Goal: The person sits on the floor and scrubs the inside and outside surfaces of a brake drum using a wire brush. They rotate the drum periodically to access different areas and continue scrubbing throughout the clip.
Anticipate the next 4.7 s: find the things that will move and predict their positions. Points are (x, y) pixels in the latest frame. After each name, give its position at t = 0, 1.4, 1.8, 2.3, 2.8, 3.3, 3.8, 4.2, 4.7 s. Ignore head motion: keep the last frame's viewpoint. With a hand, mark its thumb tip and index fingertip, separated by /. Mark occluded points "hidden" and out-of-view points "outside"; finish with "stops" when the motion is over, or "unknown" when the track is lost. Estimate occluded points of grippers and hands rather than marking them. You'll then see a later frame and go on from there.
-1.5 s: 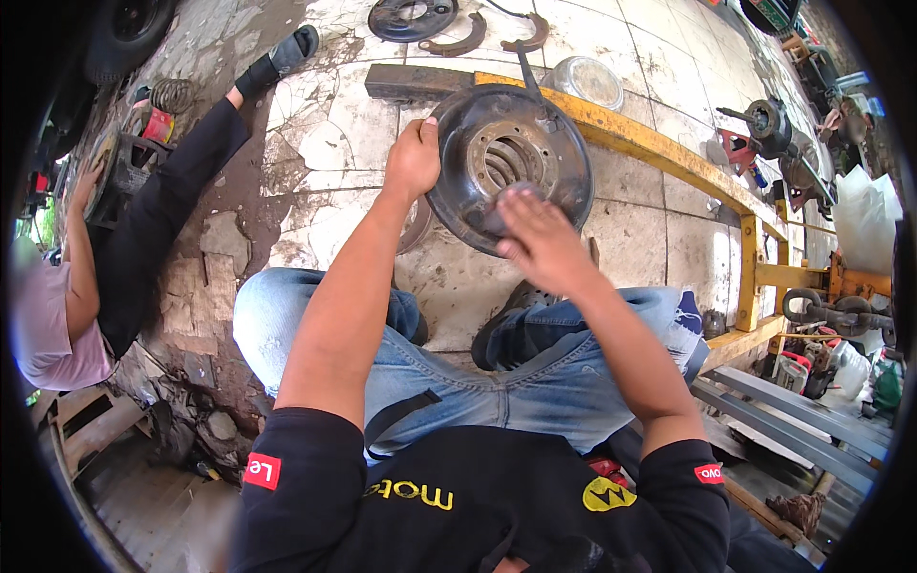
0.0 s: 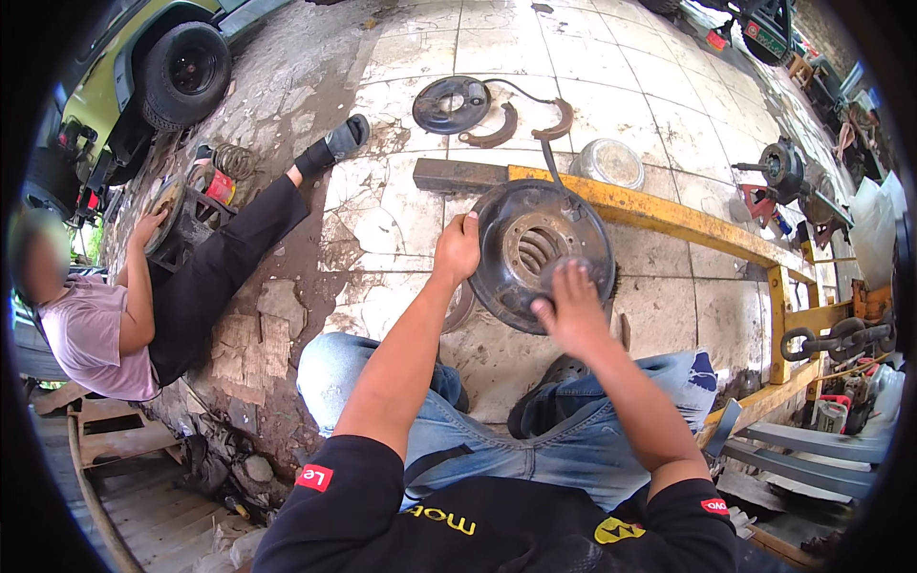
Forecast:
small gray-brown piece of sandpaper: (569, 272) (562, 272) (557, 265) (565, 255) (568, 255) (540, 278) (524, 290) (568, 260) (558, 271)
right hand: (535, 303)/(558, 268) (529, 302)/(552, 268) (523, 303)/(555, 265) (524, 295)/(554, 261) (526, 298)/(558, 260) (520, 322)/(540, 280) (519, 322)/(543, 278) (537, 303)/(559, 269) (531, 302)/(558, 270)

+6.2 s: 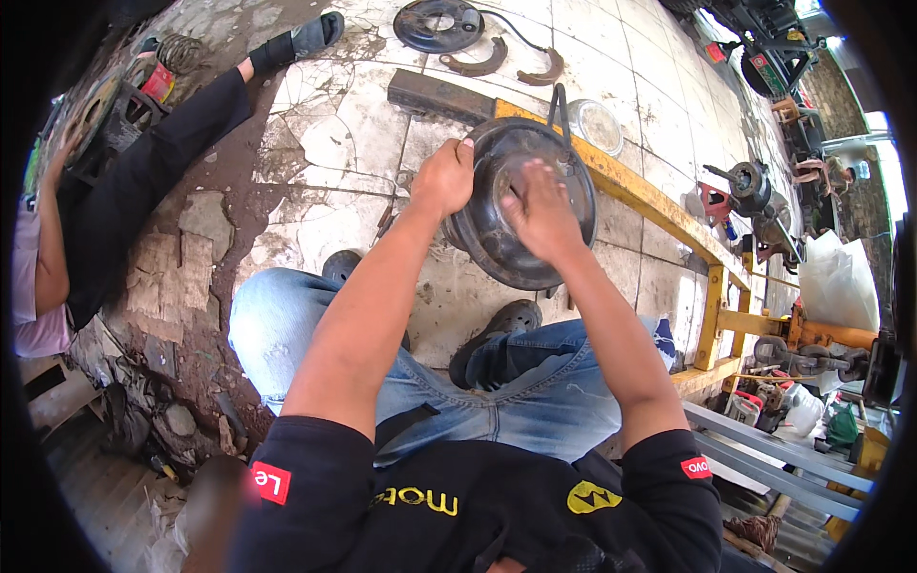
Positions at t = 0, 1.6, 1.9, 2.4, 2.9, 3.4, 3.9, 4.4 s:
small gray-brown piece of sandpaper: (530, 175) (548, 179) (539, 180) (552, 184) (544, 179) (541, 175) (507, 179) (497, 180)
right hand: (504, 196)/(533, 165) (512, 191)/(545, 170) (504, 195)/(531, 171) (525, 194)/(550, 172) (513, 197)/(534, 167) (506, 183)/(537, 164) (493, 190)/(513, 162) (487, 199)/(501, 164)

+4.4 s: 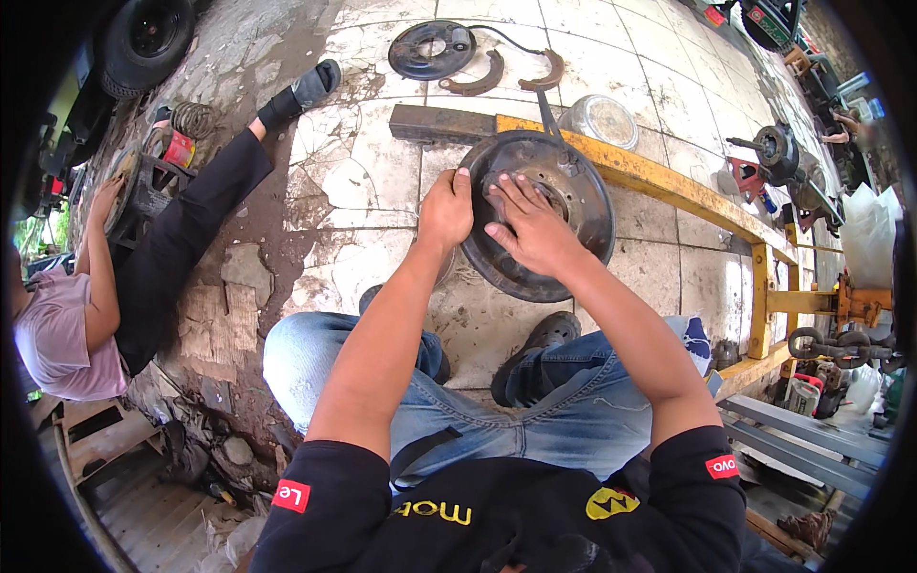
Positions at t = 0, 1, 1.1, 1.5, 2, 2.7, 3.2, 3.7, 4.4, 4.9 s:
small gray-brown piece of sandpaper: (503, 196) (503, 193) (529, 183) (511, 188) (512, 187) (513, 187) (547, 186) (521, 200) (536, 185) (551, 197)
right hand: (495, 217)/(506, 179) (504, 222)/(513, 183) (514, 208)/(522, 180) (502, 222)/(509, 185) unknown

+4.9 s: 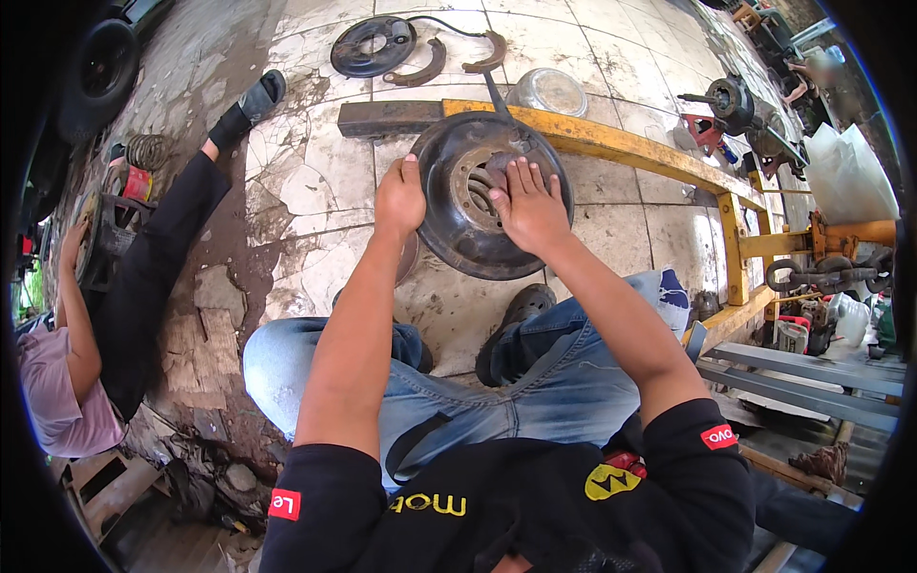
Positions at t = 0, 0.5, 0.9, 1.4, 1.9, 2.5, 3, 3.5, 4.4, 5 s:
small gray-brown piece of sandpaper: (506, 172) (517, 162) (515, 160) (505, 161) (509, 161) (514, 161) (480, 162) (505, 166) (508, 161) (464, 161)
right hand: (500, 186)/(520, 161) (496, 184)/(518, 155) (490, 175)/(521, 151) (474, 170)/(510, 147) unknown

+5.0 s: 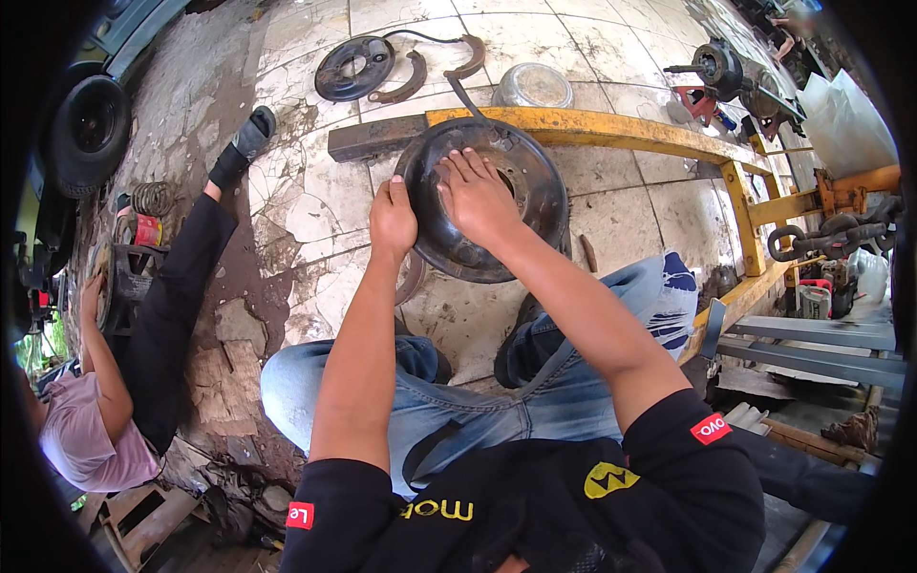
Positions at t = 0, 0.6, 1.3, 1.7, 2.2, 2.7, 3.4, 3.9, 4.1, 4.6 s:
small gray-brown piece of sandpaper: (451, 172) (495, 166) (493, 166) (522, 194) (506, 224) (475, 226) (461, 181) (500, 167) (489, 171) (484, 168)
left hand: (397, 174)/(399, 184) (398, 174)/(402, 181) (403, 176)/(404, 182) (402, 174)/(406, 181) (403, 172)/(407, 180) (403, 171)/(408, 178) (403, 178)/(406, 185) (399, 180)/(399, 187) (396, 186)/(394, 194) (401, 204)/(395, 210)
right hand: (447, 188)/(451, 160) (459, 184)/(488, 154) (464, 186)/(487, 154) (492, 226)/(515, 188) (483, 256)/(509, 214) (467, 269)/(472, 225) (451, 206)/(463, 170) (472, 185)/(498, 158) (465, 191)/(485, 159) (454, 184)/(473, 157)

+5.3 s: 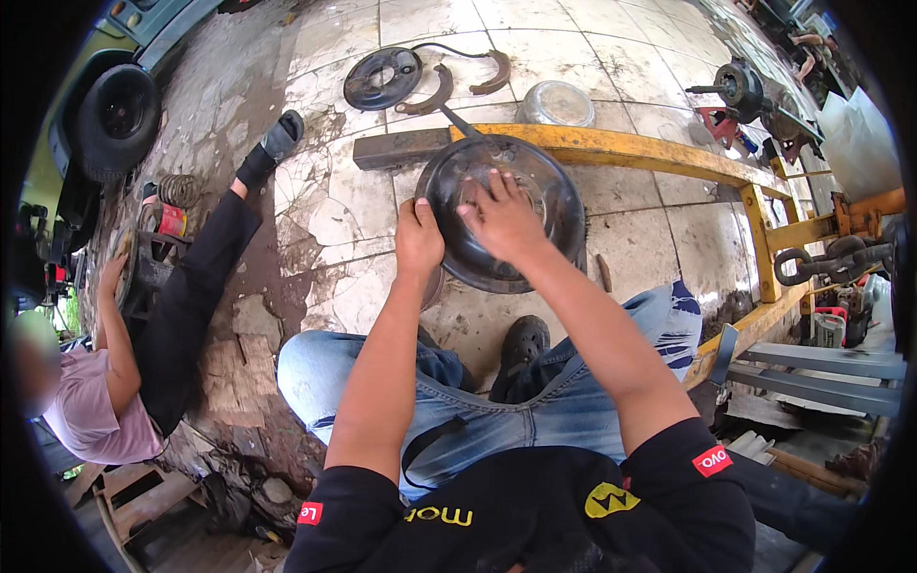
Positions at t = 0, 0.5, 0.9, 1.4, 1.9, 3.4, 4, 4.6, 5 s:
small gray-brown piece of sandpaper: (490, 188) (484, 193) (514, 177) (503, 181) (509, 177) (522, 223) (489, 239) (482, 190) (510, 180)
right hand: (472, 203)/(486, 176) (481, 206)/(485, 185) (500, 187)/(505, 173) (476, 206)/(486, 179) (478, 202)/(495, 174) (511, 251)/(527, 208) (486, 289)/(498, 236) (464, 220)/(480, 181) (472, 206)/(497, 171)

